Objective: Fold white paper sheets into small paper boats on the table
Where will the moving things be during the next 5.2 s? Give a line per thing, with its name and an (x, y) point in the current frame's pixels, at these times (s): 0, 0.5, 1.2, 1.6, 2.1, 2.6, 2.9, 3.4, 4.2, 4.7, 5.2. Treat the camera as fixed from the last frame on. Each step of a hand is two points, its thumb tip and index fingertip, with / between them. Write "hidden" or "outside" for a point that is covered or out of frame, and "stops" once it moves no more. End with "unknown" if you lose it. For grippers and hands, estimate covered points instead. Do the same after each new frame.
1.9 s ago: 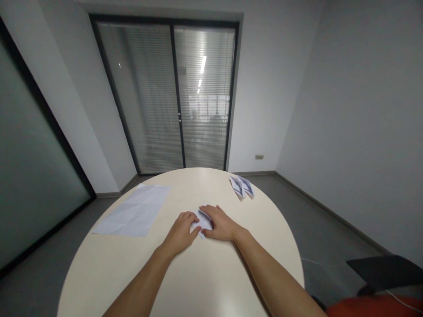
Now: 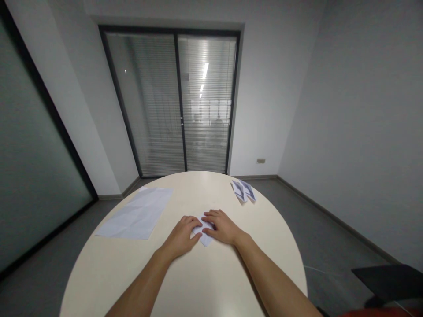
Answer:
left hand: (200, 233)/(203, 228) (198, 235)/(203, 228) (198, 234)/(200, 226) (197, 233)/(200, 226) (199, 235)/(203, 228) (200, 229)/(202, 230) (199, 228)/(201, 229) (196, 224)/(199, 225) (194, 224)/(196, 221) (193, 226)/(196, 222) (197, 229)/(201, 222)
right hand: (204, 232)/(201, 220) (207, 224)/(202, 222) (208, 230)/(204, 229) (204, 245)/(200, 231) (206, 238)/(202, 232) (206, 236)/(202, 232) (206, 231)/(202, 231) (209, 222)/(207, 224) (210, 223)/(203, 211) (209, 224)/(202, 221) (207, 229)/(202, 225)

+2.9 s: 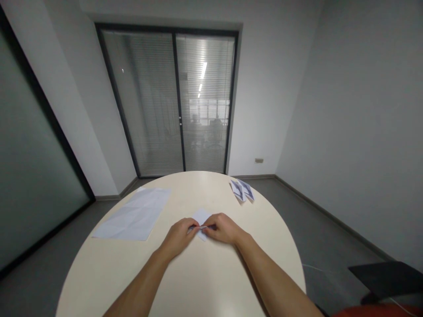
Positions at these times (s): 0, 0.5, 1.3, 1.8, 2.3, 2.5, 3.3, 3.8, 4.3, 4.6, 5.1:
small folded white paper: (202, 225) (203, 230) (203, 232) (203, 234) (203, 237) stops
left hand: (198, 228)/(200, 229) (195, 224)/(198, 224) (193, 224)/(195, 221) (192, 226)/(195, 222) (196, 228)/(200, 222) (197, 230)/(200, 221) (197, 230)/(201, 223) (194, 232)/(198, 224) (197, 231)/(199, 222) (192, 233)/(188, 218) (183, 237)/(180, 219)
right hand: (205, 230)/(201, 231) (208, 221)/(205, 224) (209, 223)/(202, 211) (208, 224)/(201, 221) (206, 229)/(201, 225) (207, 231)/(201, 225) (204, 232)/(201, 222) (214, 228)/(210, 223) (209, 230)/(205, 224) (209, 231)/(205, 224) (213, 228)/(210, 224)

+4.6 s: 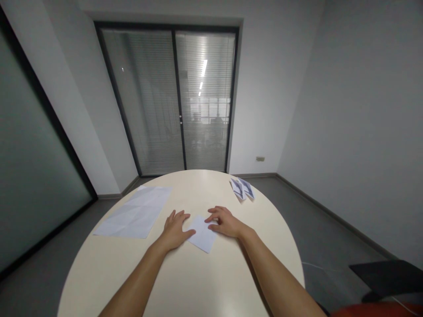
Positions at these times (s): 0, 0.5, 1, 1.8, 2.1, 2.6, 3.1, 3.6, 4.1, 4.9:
small folded white paper: (203, 233) (202, 234) (201, 234) (202, 231) (200, 227) (197, 216) (199, 214) (199, 223) (200, 226) (203, 225)
left hand: (193, 230)/(189, 216) (184, 235)/(181, 217) (184, 232)/(188, 219) (192, 231)/(194, 221) (191, 225)/(194, 214) (189, 215)/(193, 213) (197, 222)/(201, 220) (203, 239)/(207, 232) (198, 229)/(203, 221) (200, 238)/(202, 226)
right hand: (210, 228)/(206, 222) (214, 226)/(211, 222) (217, 224)/(212, 223) (207, 229)/(204, 216) (208, 218)/(206, 215) (208, 214)/(205, 201) (209, 212)/(205, 211) (212, 217)/(205, 216) (204, 230)/(200, 217) (211, 218)/(206, 217)

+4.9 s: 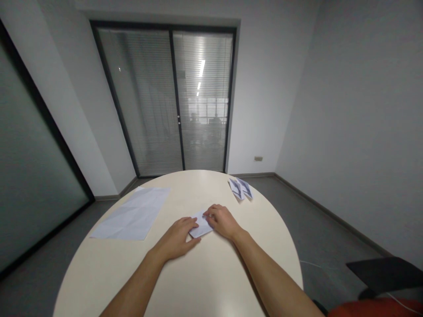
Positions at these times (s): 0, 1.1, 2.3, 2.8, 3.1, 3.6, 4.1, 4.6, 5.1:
left hand: (198, 239)/(200, 227) (190, 225)/(192, 225) (188, 225)/(193, 214) (188, 226)/(193, 212) (188, 226)/(195, 214) (191, 230)/(198, 222) (195, 233)/(198, 220) (193, 229)/(194, 219) (191, 228)/(192, 218)
right hand: (208, 218)/(203, 217) (203, 222)/(203, 224) (205, 218)/(203, 217) (207, 220)/(203, 216) (207, 221)/(201, 217) (202, 232)/(198, 223) (205, 229)/(201, 223) (205, 227)/(201, 224) (210, 219)/(207, 220)

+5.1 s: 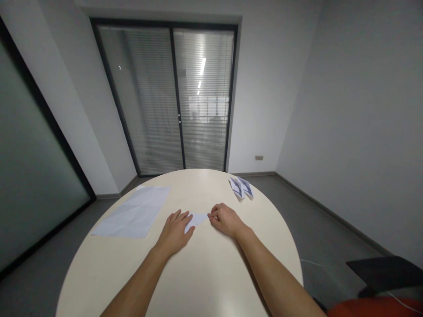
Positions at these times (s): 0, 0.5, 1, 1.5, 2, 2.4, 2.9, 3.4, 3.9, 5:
left hand: (192, 227)/(194, 216) (193, 226)/(194, 216) (195, 230)/(197, 217) (194, 228)/(196, 217) (195, 227)/(197, 216) (194, 224)/(195, 215) (192, 217)/(194, 210) (195, 224)/(201, 215) (197, 231)/(203, 224) (196, 229)/(198, 219)
right hand: (211, 218)/(208, 219) (206, 225)/(202, 224) (205, 224)/(201, 220) (202, 224)/(200, 222) (201, 227)/(198, 225) (201, 220)/(199, 221) (205, 211)/(203, 212) (208, 212)/(206, 214) (208, 216)/(206, 216) (204, 228)/(199, 220)

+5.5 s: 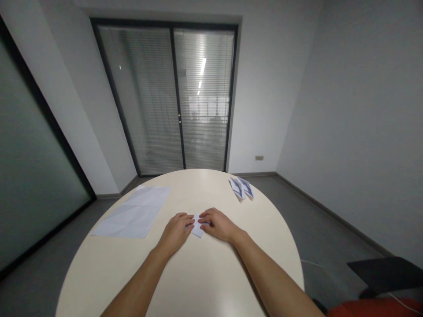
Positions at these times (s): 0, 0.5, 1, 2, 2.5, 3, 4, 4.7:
left hand: (192, 225)/(197, 222) (195, 233)/(196, 224) (196, 235)/(197, 227) (195, 230)/(197, 222) (196, 233)/(197, 218) (197, 233)/(197, 217) (197, 233)/(197, 216) (194, 219)/(196, 208)
right hand: (202, 227)/(197, 223) (200, 237)/(196, 223) (199, 243)/(197, 225) (202, 222)/(197, 219) (199, 229)/(197, 220) (199, 231)/(197, 219) (200, 230)/(197, 217) (201, 215)/(198, 208)

